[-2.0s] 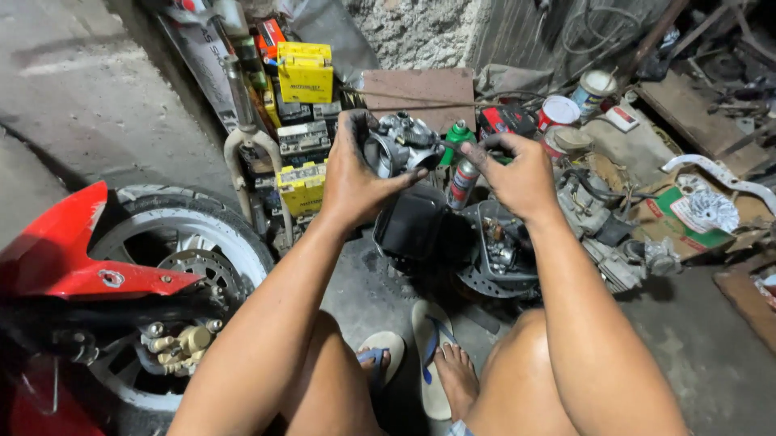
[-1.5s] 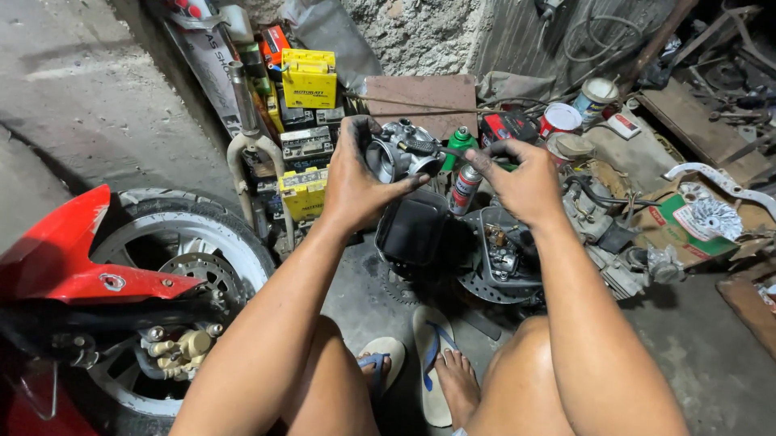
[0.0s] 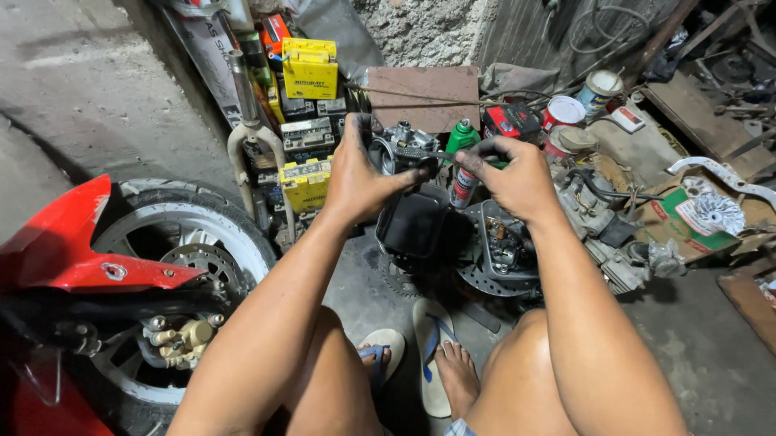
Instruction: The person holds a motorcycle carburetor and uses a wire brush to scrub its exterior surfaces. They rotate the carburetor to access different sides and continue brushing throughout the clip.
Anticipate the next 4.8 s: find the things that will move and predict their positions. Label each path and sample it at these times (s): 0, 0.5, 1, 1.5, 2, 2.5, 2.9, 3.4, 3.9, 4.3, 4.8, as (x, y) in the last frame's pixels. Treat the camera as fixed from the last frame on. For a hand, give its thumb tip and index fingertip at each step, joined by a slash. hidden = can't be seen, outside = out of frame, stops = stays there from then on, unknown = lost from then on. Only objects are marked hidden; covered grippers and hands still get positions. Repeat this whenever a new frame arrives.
left hand: (416, 175)/(373, 129) (423, 177)/(379, 127) (423, 181)/(385, 109) stops

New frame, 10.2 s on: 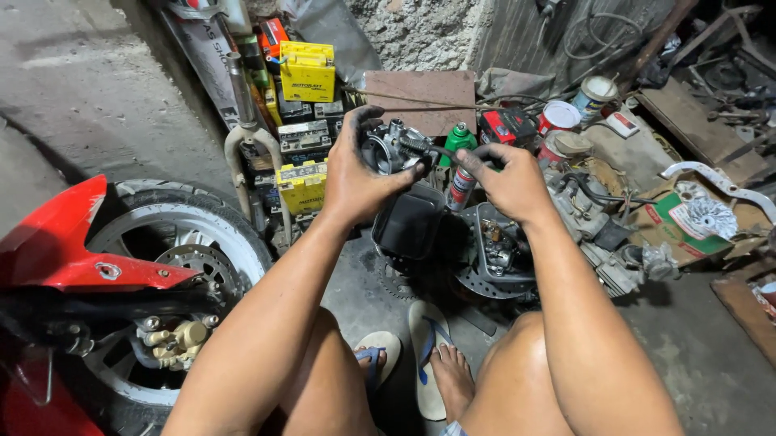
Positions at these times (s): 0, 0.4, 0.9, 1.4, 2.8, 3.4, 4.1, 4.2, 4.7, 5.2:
left hand: (423, 169)/(379, 107) (418, 170)/(377, 107) (422, 171)/(379, 106) (423, 167)/(375, 104) (417, 161)/(365, 100) (419, 162)/(371, 106) (419, 160)/(371, 106) (420, 158)/(372, 106) (415, 158)/(366, 105) (412, 153)/(356, 97)
right hand: (461, 153)/(466, 158) (459, 157)/(465, 160) (457, 157)/(462, 160) (458, 155)/(464, 161) (464, 145)/(474, 173) (466, 150)/(464, 159) (461, 146)/(479, 179) (460, 146)/(473, 178) (464, 144)/(481, 175) (465, 138)/(473, 166)

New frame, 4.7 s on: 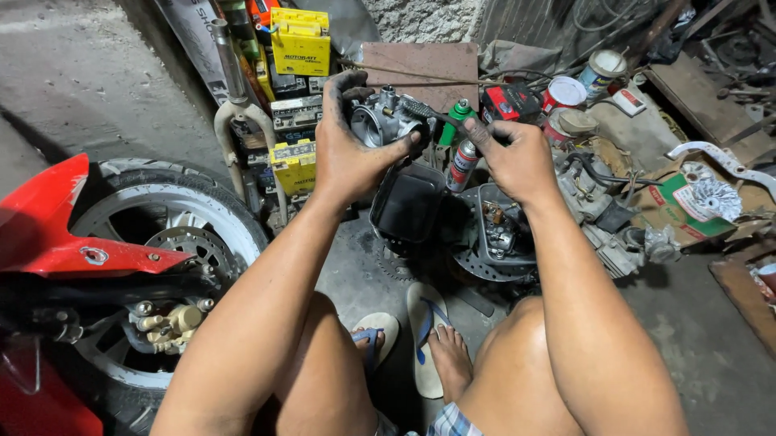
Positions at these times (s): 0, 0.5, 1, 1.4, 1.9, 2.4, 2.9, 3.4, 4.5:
silver metal carburetor: (388, 120) (385, 116) (381, 114) (381, 115) (386, 117) (390, 121) (395, 110) (406, 105) (412, 122)
small black-handled wire brush: (452, 121) (453, 121) (454, 124) (453, 122) (444, 132) (441, 129) (474, 88) (456, 71) (478, 111)
left hand: (415, 137)/(363, 78) (413, 132)/(352, 70) (409, 131)/(346, 69) (410, 133)/(346, 73) (403, 137)/(349, 72) (416, 141)/(364, 74) (416, 121)/(359, 71) (426, 114)/(371, 70) (373, 115)/(392, 152)
right hand: (468, 122)/(485, 155) (468, 116)/(477, 146) (468, 117)/(477, 146) (469, 117)/(477, 146) (463, 128)/(476, 150) (456, 128)/(466, 147) (474, 122)/(471, 126) (432, 127)/(429, 118) (416, 130)/(433, 105)

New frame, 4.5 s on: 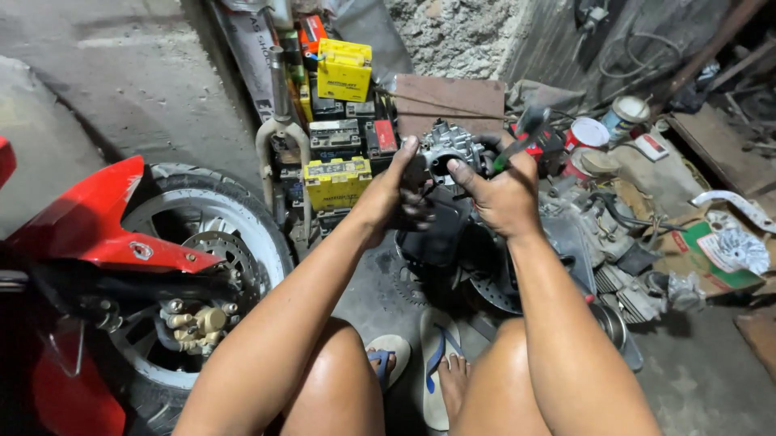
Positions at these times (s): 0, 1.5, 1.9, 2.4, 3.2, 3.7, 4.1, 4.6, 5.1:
silver metal carburetor: (450, 151) (421, 174) (418, 166) (416, 162) (411, 155) (425, 160) (420, 161) (417, 158) (407, 165)
small black-handled wire brush: (514, 145) (485, 158) (484, 149) (488, 150) (480, 148) (485, 146) (486, 150) (513, 182) (506, 174)
left hand: (418, 142)/(427, 177) (420, 147)/(412, 130) (398, 135)/(394, 126) (403, 136)/(393, 121) (443, 171)/(405, 123) (451, 188)/(424, 129) (446, 181)/(422, 128) (440, 173)/(406, 126) (389, 141)/(388, 132)
right hand: (453, 158)/(471, 137) (505, 158)/(522, 164) (502, 151)/(516, 161) (505, 152)/(515, 165) (502, 157)/(514, 166) (511, 152)/(524, 164) (519, 156)/(530, 167) (503, 194)/(509, 194) (492, 216)/(501, 215)

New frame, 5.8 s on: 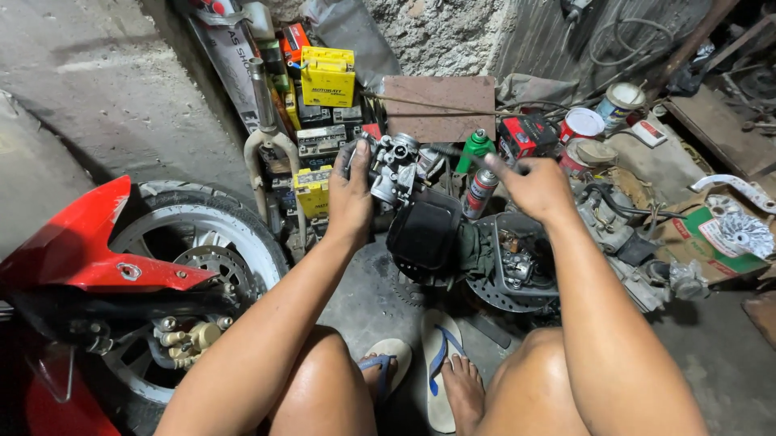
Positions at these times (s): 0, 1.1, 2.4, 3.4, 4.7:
silver metal carburetor: (390, 168) (382, 160) (395, 182) (393, 190) (396, 195)
small black-handled wire brush: (483, 163) (457, 147) (468, 169) (445, 171) (450, 172)
left hand: (359, 144)/(364, 143) (341, 135)/(383, 144) (393, 174)/(367, 129) (394, 158)/(384, 145) (397, 160)/(395, 151)
right hand: (486, 163)/(502, 192) (469, 150)/(482, 172) (480, 164)/(504, 196) (455, 172)/(474, 182) (461, 172)/(484, 179)

